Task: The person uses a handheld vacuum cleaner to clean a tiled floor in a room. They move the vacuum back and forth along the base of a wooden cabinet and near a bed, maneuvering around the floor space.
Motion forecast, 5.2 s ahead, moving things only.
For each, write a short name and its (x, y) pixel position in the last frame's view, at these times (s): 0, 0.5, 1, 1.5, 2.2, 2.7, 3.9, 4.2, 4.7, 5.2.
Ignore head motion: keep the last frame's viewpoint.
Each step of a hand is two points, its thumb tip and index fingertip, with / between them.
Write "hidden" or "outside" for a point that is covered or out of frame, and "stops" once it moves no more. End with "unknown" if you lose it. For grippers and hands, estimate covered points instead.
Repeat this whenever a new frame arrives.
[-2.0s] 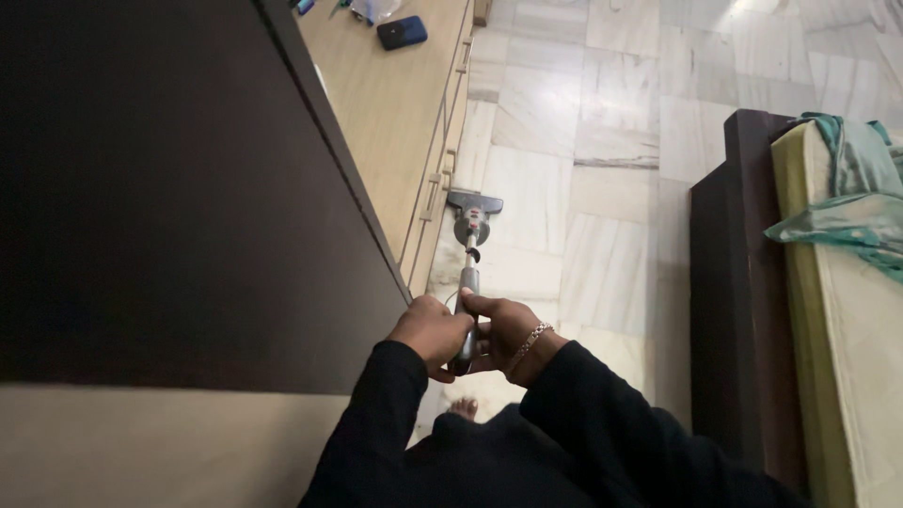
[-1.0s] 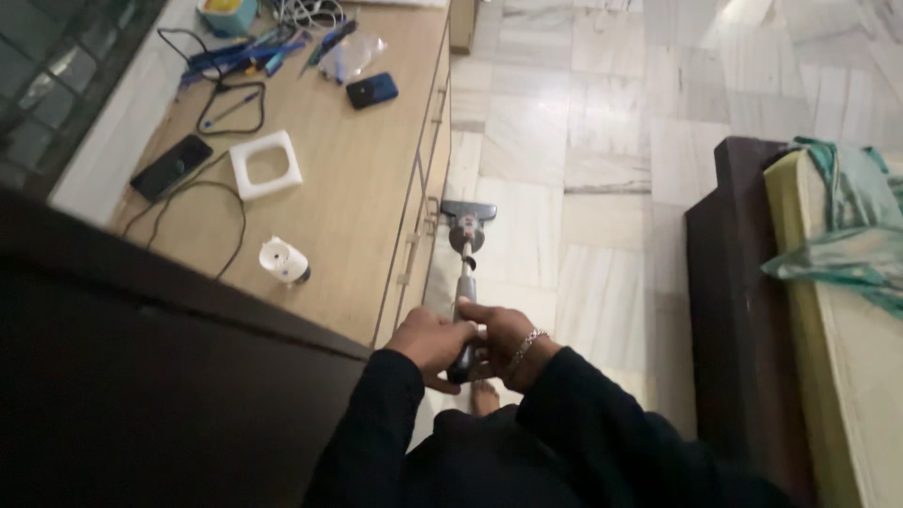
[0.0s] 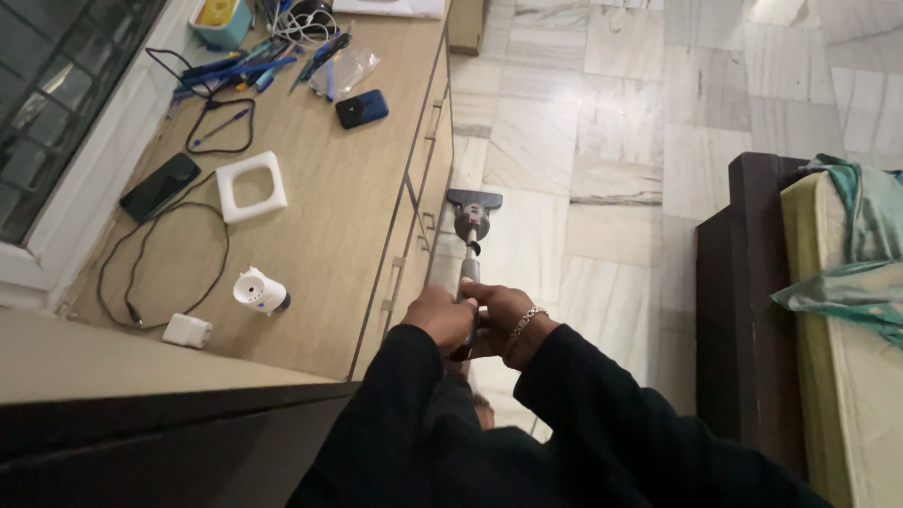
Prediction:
gray corded stick vacuum cleaner: (473, 246) (473, 196) (484, 144) (487, 106) (515, 71) (573, 37) (642, 28) (642, 13) outside outside
left hand: (473, 301)/(457, 315) (471, 251)/(461, 260) (489, 192)/(483, 209) (499, 150)/(490, 172) (542, 116)/(536, 137) (634, 64)/(628, 84) outside/(769, 21) outside/(759, 5) outside outside
right hand: (468, 280)/(459, 306) (467, 225)/(459, 251) (483, 174)/(476, 198) (491, 138)/(483, 164) (533, 113)/(526, 136) (616, 55)/(613, 78) (719, 21)/(725, 39) (718, 1)/(728, 19) outside outside

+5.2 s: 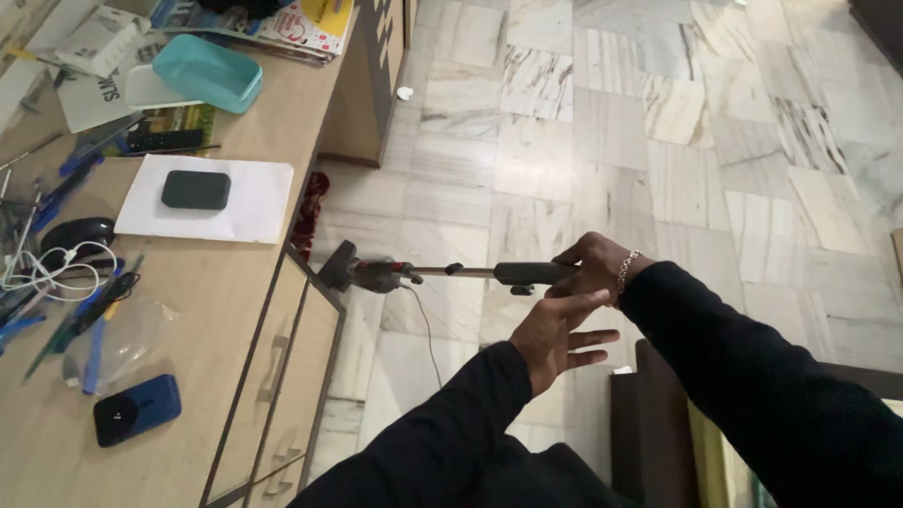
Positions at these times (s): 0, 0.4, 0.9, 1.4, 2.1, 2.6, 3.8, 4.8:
gray corded stick vacuum cleaner: (453, 270) (439, 251) (473, 261) (557, 267) (537, 261) (492, 248) (451, 233) (498, 241)
left hand: (603, 294)/(602, 291) (575, 265)/(585, 276) (599, 252)/(600, 265) (719, 255)/(707, 267) (693, 248)/(681, 251) (636, 228)/(621, 227) (561, 216)/(555, 224) (639, 213)/(638, 230)
right hand: (558, 289)/(556, 280) (545, 268)/(536, 259) (587, 279)/(576, 277) (693, 282)/(666, 274) (650, 267)/(628, 259) (600, 256)/(583, 243) (546, 248)/(541, 246) (612, 242)/(591, 236)

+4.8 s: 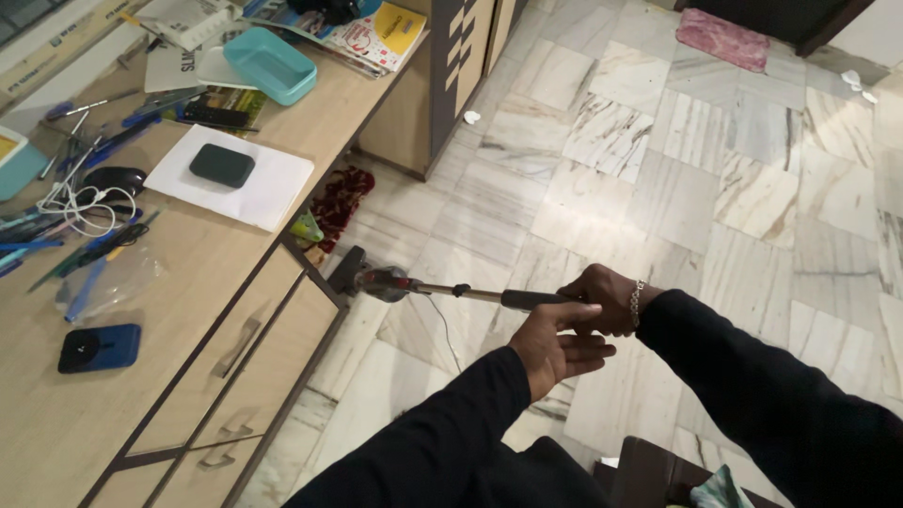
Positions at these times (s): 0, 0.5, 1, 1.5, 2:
gray corded stick vacuum cleaner: (460, 291) (421, 273) (391, 272) (409, 282) (452, 295)
left hand: (591, 307)/(600, 321) (540, 279)/(547, 293) (505, 281)/(512, 288) (526, 292)/(526, 299) (577, 305)/(578, 320)
right hand: (575, 325)/(558, 311) (527, 307)/(514, 302) (487, 310)/(484, 305) (503, 320)/(504, 319) (568, 331)/(558, 329)

